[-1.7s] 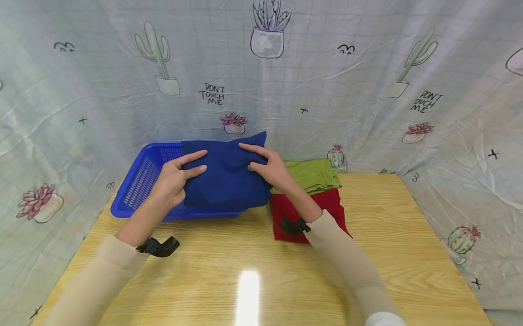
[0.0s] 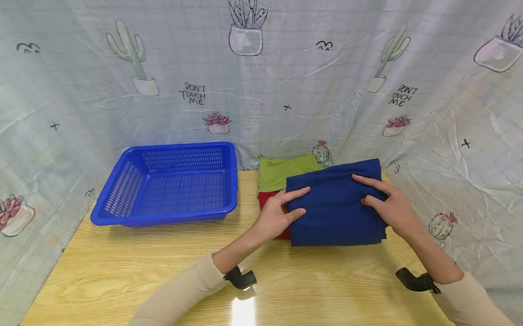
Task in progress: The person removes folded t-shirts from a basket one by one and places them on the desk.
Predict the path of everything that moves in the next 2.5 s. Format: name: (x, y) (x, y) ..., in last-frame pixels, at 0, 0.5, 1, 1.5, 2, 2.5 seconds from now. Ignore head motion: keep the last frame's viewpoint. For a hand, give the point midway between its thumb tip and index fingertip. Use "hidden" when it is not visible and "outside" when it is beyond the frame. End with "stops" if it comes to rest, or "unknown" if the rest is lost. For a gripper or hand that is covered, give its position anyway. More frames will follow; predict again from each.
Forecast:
folded navy blue t-shirt: (336, 206) (370, 203) (387, 205) (365, 210) (366, 208) (367, 206)
left hand: (307, 199) (343, 201) (362, 200) (346, 201) (345, 200) (346, 196)
right hand: (356, 186) (388, 181) (400, 184) (380, 195) stops

